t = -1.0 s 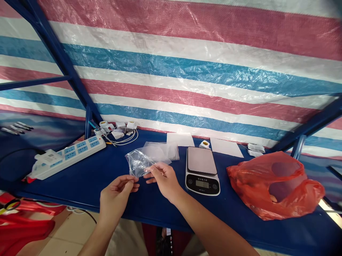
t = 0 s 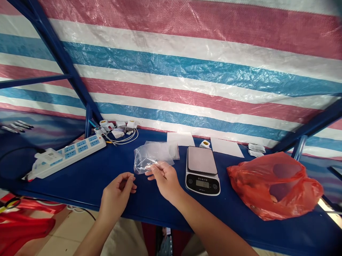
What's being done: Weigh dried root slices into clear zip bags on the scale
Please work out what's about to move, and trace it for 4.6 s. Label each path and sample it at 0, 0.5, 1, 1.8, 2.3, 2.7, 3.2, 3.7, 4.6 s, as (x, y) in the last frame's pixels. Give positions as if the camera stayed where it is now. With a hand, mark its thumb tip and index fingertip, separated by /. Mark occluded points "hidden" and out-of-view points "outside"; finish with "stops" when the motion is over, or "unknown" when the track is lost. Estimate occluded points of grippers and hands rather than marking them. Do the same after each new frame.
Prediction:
clear zip bag: (145, 160) (145, 161) (143, 166) (141, 185) (136, 190) (105, 173) (151, 133) (167, 149) hidden
stack of clear zip bags: (162, 150) (162, 150) (162, 150) (162, 150) (162, 150) (162, 150) (162, 150) (162, 150) (152, 149)
left hand: (136, 176)/(134, 177) (138, 175)/(136, 177) (124, 171)/(130, 168) (136, 184)/(134, 177) (126, 186)/(123, 183) (93, 162)/(80, 154) (142, 124)/(141, 123) (164, 144)/(165, 138) (169, 160)/(166, 143)
right hand: (150, 165)/(148, 169) (150, 166)/(147, 170) (144, 171)/(141, 175) (130, 198)/(141, 173) (144, 182)/(148, 167) (151, 168)/(151, 161) (164, 157)/(159, 158) (180, 149)/(176, 149) (169, 143)/(179, 140)

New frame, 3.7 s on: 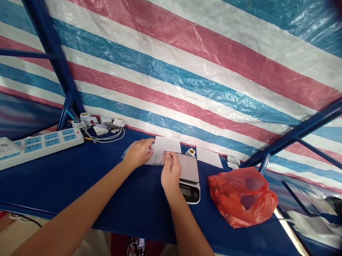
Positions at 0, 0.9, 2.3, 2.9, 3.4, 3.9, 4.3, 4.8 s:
stack of clear zip bags: (150, 158) (138, 152) (139, 140) (141, 148) (142, 149) (144, 147) (125, 130) (151, 145)
left hand: (151, 148)/(153, 143) (154, 165)/(154, 147) (140, 139)/(140, 134) (133, 151)/(134, 135) (133, 151)/(136, 137) (138, 147)/(138, 141) (121, 135)/(119, 128) (155, 163)/(160, 163)
right hand: (168, 156)/(164, 155) (157, 148)/(167, 146) (155, 146)/(156, 146) unknown

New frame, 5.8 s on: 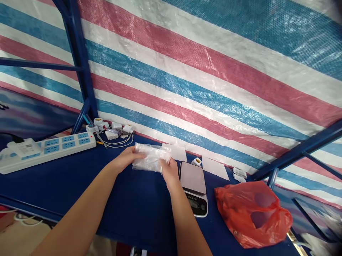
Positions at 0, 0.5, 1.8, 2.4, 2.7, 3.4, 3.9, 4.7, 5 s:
stack of clear zip bags: (152, 157) (153, 156) (157, 155) (158, 153) (158, 153) (158, 155) (159, 154) (157, 155) (157, 155)
left hand: (147, 156)/(147, 151) (143, 154)/(145, 145) (149, 150)/(147, 144) (149, 150)/(146, 142) (149, 150)/(147, 144) (148, 154)/(148, 149) (146, 151)/(145, 145) (146, 156)/(145, 144) (147, 155)/(146, 148)
right hand: (160, 159)/(159, 157) (161, 163)/(164, 155) (166, 164)/(170, 154) (167, 164)/(167, 159) (166, 164)/(168, 156) (165, 164)/(169, 155) (167, 163)/(167, 157) unknown

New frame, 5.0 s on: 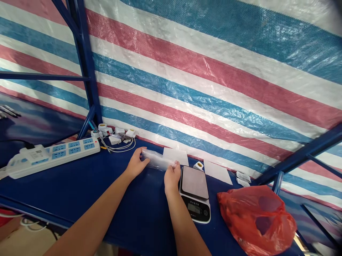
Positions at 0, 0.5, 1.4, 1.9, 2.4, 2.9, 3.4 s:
left hand: (149, 159)/(148, 152) (153, 160)/(152, 152) (150, 156)/(150, 153) (149, 156)/(149, 154) (143, 151)/(137, 147) (152, 157)/(146, 158) (150, 158)/(146, 162)
right hand: (170, 165)/(172, 160) (168, 168)/(172, 160) (170, 165)/(170, 162) (168, 164)/(167, 162) (168, 163)/(170, 160) (171, 164)/(170, 159) (167, 166)/(163, 162)

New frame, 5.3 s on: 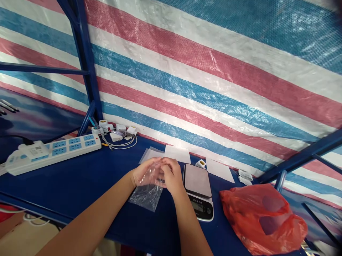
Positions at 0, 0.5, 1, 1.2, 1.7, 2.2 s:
clear zip bag: (148, 191) (148, 197) (146, 199) stops
left hand: (162, 158)/(168, 169) (163, 164)/(169, 175) (165, 167)/(169, 177) (165, 168)/(169, 178) (165, 167)/(170, 178) (165, 167)/(171, 175)
right hand: (163, 165)/(157, 168) (161, 170)/(154, 173) (159, 171)/(153, 164) (160, 173)/(152, 167) (161, 173)/(154, 164) (159, 173)/(155, 160)

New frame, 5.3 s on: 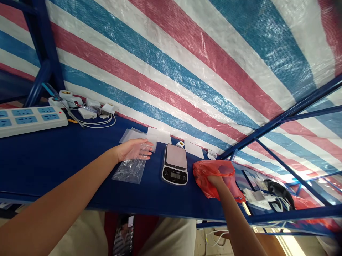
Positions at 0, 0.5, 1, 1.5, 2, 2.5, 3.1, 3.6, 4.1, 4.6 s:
clear zip bag: (131, 165) (132, 164) (132, 165) (135, 166) (160, 154) (156, 156) stops
handful of dried root slices: hidden hidden (225, 181) (216, 172) (182, 121) (170, 134) (169, 137) (170, 130) (171, 132) (170, 136)
left hand: (149, 140)/(153, 146) (148, 138)/(153, 144) (148, 137)/(153, 143) (147, 137)/(154, 142) (174, 152)/(180, 141) (166, 151)/(170, 143) (168, 153)/(168, 148) (168, 153)/(168, 146) (168, 152)/(169, 146) (168, 152)/(172, 144)

